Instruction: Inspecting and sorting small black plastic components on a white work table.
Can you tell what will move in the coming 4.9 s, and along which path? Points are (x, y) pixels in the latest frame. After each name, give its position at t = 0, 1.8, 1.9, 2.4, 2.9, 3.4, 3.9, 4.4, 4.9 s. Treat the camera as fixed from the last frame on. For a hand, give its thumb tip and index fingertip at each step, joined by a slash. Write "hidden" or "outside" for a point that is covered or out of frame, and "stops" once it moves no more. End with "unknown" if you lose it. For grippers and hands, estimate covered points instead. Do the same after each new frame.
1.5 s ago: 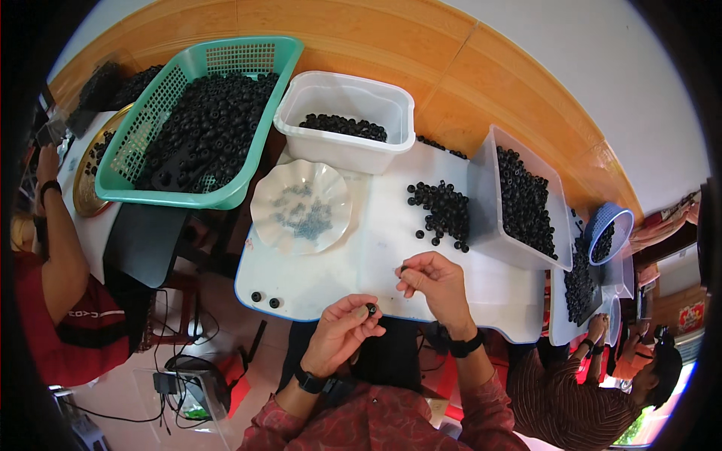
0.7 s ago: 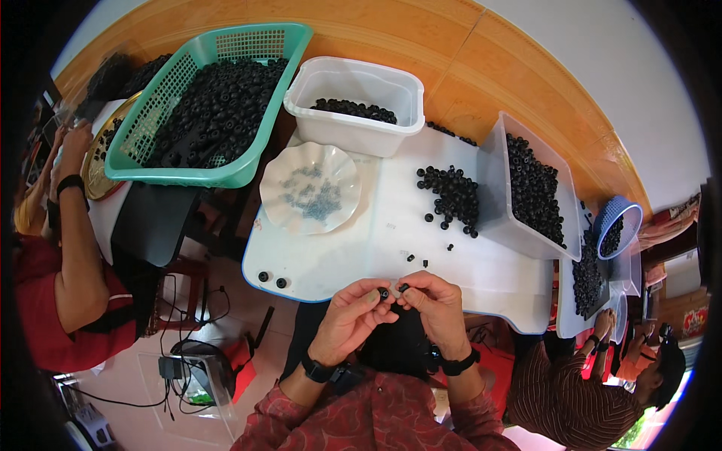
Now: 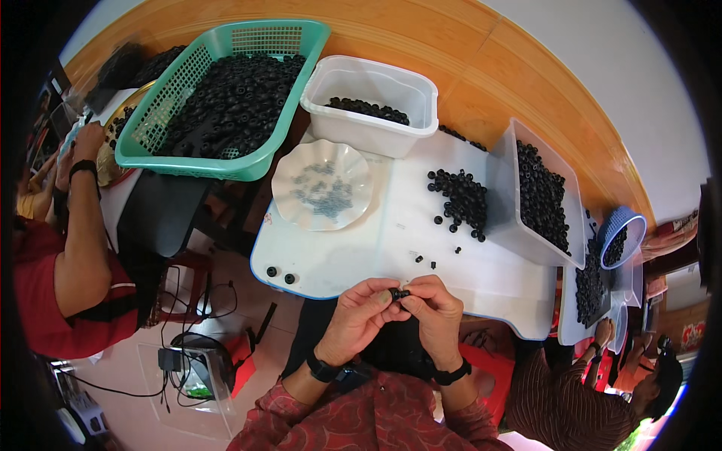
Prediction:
right hand: (404, 300)/(406, 290) (402, 302)/(405, 291) (403, 302)/(405, 291) (399, 304)/(402, 295) (396, 304)/(401, 297) (393, 307)/(397, 299) (389, 306)/(392, 298) (397, 304)/(398, 290) (400, 304)/(390, 285)

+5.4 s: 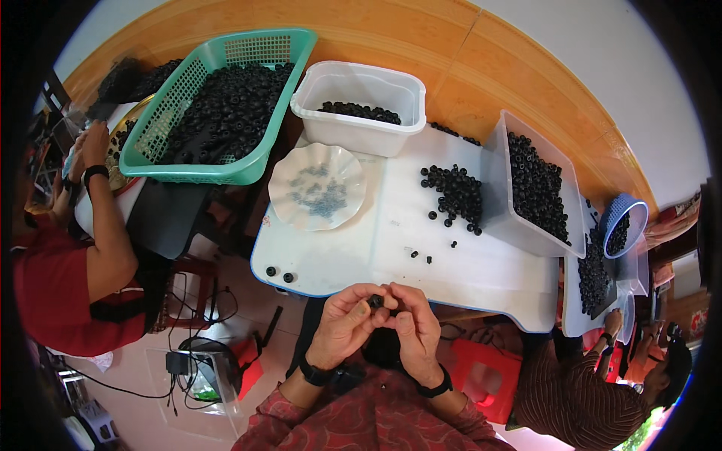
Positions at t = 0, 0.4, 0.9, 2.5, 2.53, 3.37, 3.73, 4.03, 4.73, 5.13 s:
round black plastic cap: (376, 301) (379, 311) (387, 315) hidden hidden hidden hidden hidden hidden hidden
round black plastic cap: (432, 215) (432, 215) (432, 215) (432, 215) (432, 215) (432, 215) (423, 225) (415, 234) (392, 257) (386, 262)
left hand: (364, 305)/(381, 290) (369, 316)/(384, 297) (389, 321)/(393, 304) (385, 165)/(385, 166) (383, 146)/(384, 148) (416, 231)/(415, 225) (432, 220)/(425, 214) (425, 224)/(420, 217) (380, 258)/(391, 247) (375, 263)/(386, 252)
right hand: (401, 314)/(395, 287) (383, 325)/(393, 291) (377, 325)/(387, 293) (442, 275)/(441, 270) (441, 274)/(440, 270) (440, 276)/(439, 271) (437, 277)/(440, 271) (439, 275)/(440, 271) (408, 259)/(412, 248) (413, 258)/(416, 250)

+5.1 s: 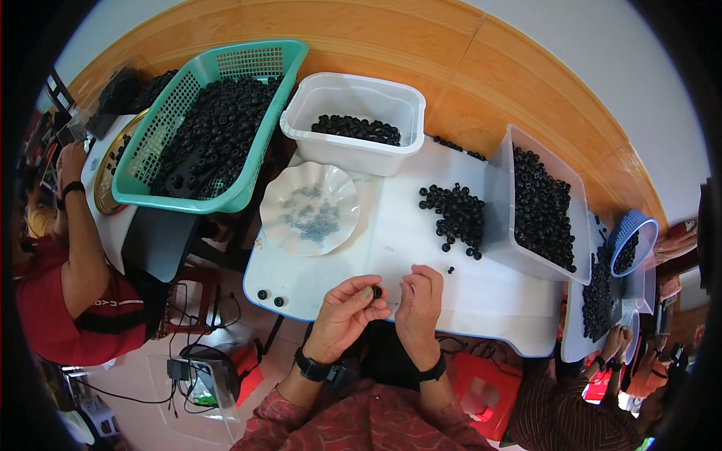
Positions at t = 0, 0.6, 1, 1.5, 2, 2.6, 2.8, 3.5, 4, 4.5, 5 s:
round black plastic cap: (376, 292) (384, 300) (385, 312) stops
small black plastic insert: (450, 271) (450, 271) (450, 271) (450, 271) (450, 271) (450, 271) (450, 271) (459, 260) (464, 252) stops
left hand: (366, 291)/(378, 280) (376, 300)/(384, 287) (378, 311)/(388, 301) stops
right hand: (407, 284)/(409, 277) (397, 304)/(401, 299) (395, 315)/(401, 310) (396, 314)/(402, 311) (394, 316)/(398, 314) (452, 280)/(453, 270) (460, 264)/(458, 237) (463, 267)/(458, 251) (464, 260)/(465, 255) (464, 258)/(463, 257) (463, 257)/(469, 255)

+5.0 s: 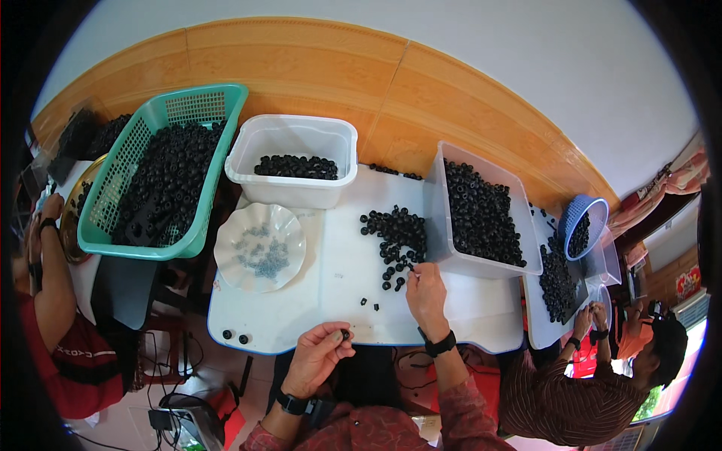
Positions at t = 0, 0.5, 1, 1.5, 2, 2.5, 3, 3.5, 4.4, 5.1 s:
round black plastic cap: (344, 335) (353, 331) (364, 335) (365, 336) (365, 336) (365, 336) (366, 337) (363, 337) hidden (361, 347)
small black plastic insert: (412, 268) (383, 314) (371, 327) (374, 330) (372, 337) (372, 338) (373, 339) (368, 339) (366, 341) (363, 348)
left hand: (337, 333)/(346, 326) (345, 330)/(357, 320) (354, 335)/(366, 321) stops
right hand: (411, 273)/(417, 270) (388, 317)/(383, 306) (376, 330)/(375, 317) (379, 332)/(376, 321) (377, 339)/(376, 331) (376, 339)/(375, 333) (376, 340)/(378, 333) (373, 340)/(374, 331) (372, 342)/(374, 335) (371, 347)/(373, 340)

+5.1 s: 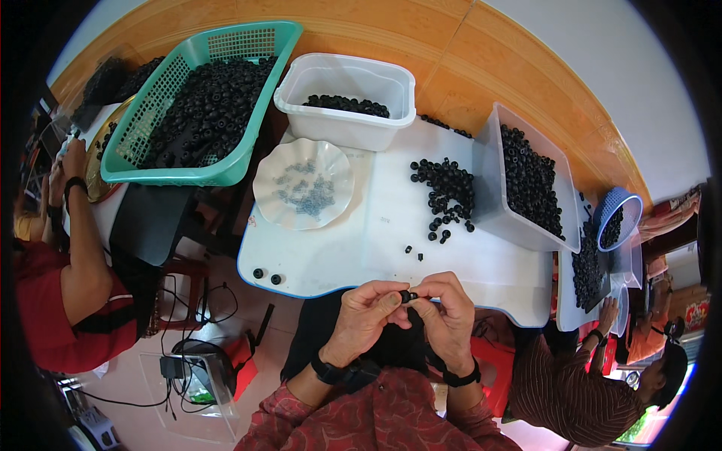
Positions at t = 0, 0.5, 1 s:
right hand: (415, 298)/(419, 291) (409, 307)/(412, 299) (402, 311)/(406, 301)

